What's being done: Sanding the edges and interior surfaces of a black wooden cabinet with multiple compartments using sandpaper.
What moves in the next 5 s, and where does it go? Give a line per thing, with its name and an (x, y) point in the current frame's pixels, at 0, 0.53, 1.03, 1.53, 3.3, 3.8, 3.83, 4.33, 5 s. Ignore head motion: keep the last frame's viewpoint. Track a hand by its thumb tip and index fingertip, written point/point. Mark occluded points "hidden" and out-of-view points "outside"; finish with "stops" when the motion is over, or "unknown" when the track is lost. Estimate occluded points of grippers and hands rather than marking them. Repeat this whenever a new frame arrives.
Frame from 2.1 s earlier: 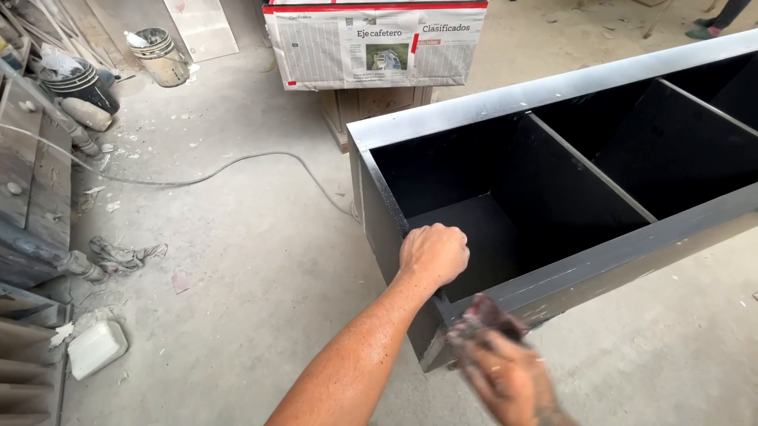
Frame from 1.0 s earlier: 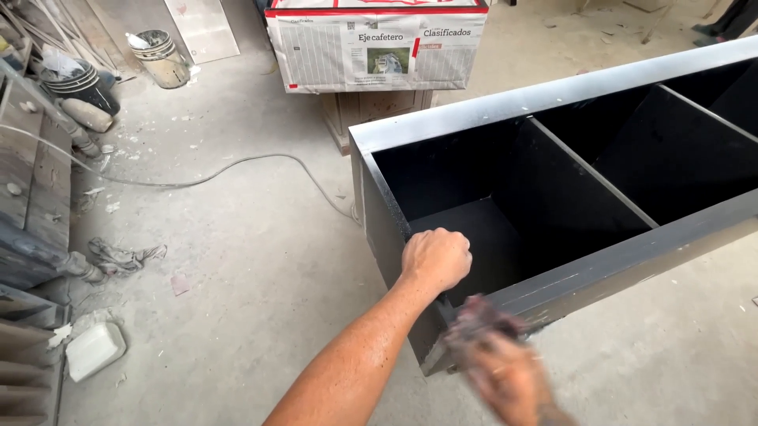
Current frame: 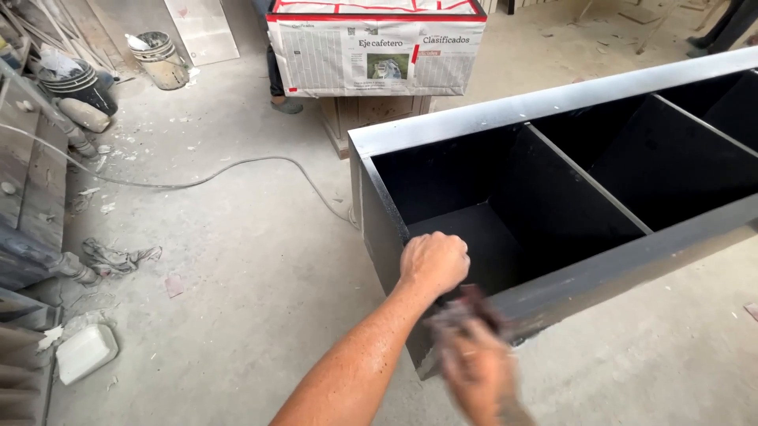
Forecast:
worn pink sandpaper: (464, 316) (511, 304) (525, 299) (480, 329) (556, 282) (579, 275) (601, 269) (644, 256) (670, 239)
right hand: (457, 334)/(446, 320) (491, 331)/(480, 311) (499, 327)/(497, 318) (470, 360)/(461, 334) (543, 280)/(546, 279) (558, 278)/(546, 274) (570, 278)/(564, 276) (613, 270)/(595, 255) (627, 253)/(610, 245)

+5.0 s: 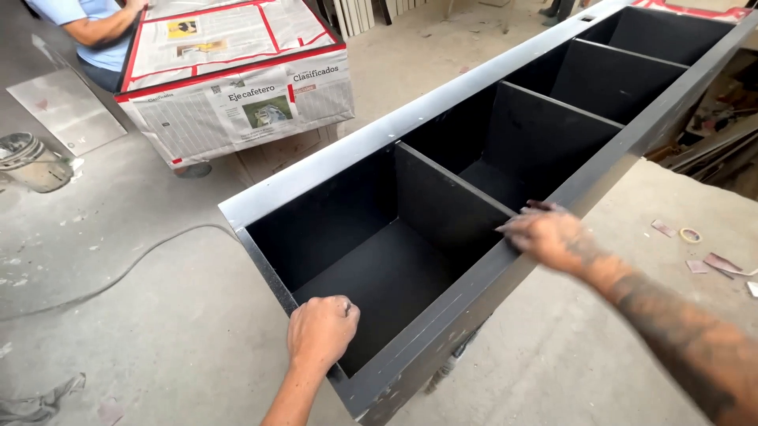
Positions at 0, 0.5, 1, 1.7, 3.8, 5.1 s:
worn pink sandpaper: (535, 218) (536, 242) (409, 349) (531, 246) (317, 376) (296, 326)
left hand: (336, 315)/(332, 323) (335, 317)/(330, 323) (336, 317)/(332, 328) (344, 308)/(331, 328) (354, 401)/(368, 385) (297, 357)/(314, 359)
right hand: (506, 242)/(493, 237) (540, 266)/(505, 255) (385, 389)/(383, 363) (496, 266)/(482, 256) (361, 326)/(374, 324) (346, 335)/(364, 369)

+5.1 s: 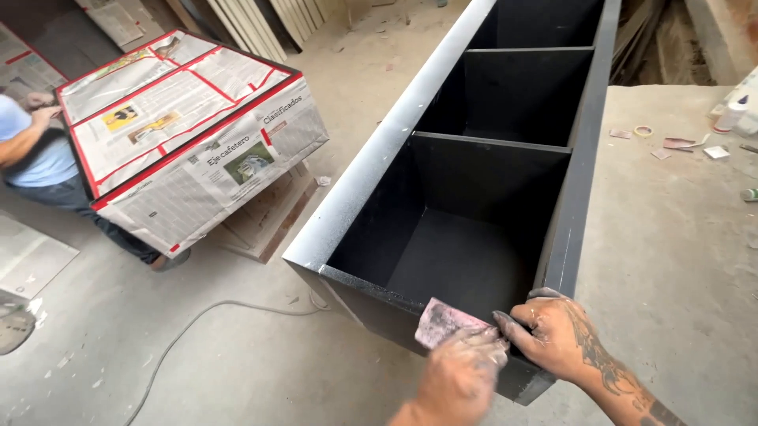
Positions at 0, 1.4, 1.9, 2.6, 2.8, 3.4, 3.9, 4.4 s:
worn pink sandpaper: (454, 330) (349, 301) (295, 288) (346, 290) (324, 295) (456, 333) (434, 338) (440, 329)
left hand: (474, 357)/(493, 351) (367, 309)/(386, 295) (321, 288)/(327, 272) (367, 301)/(384, 286) (349, 291)/(357, 273) (474, 355)/(493, 339) (449, 344)/(463, 330) (456, 339)/(469, 328)
right hand: (499, 318)/(535, 341) (510, 311)/(546, 339) (509, 310)/(543, 332) (510, 311)/(541, 335) (504, 309)/(538, 333) (508, 308)/(545, 334) stops

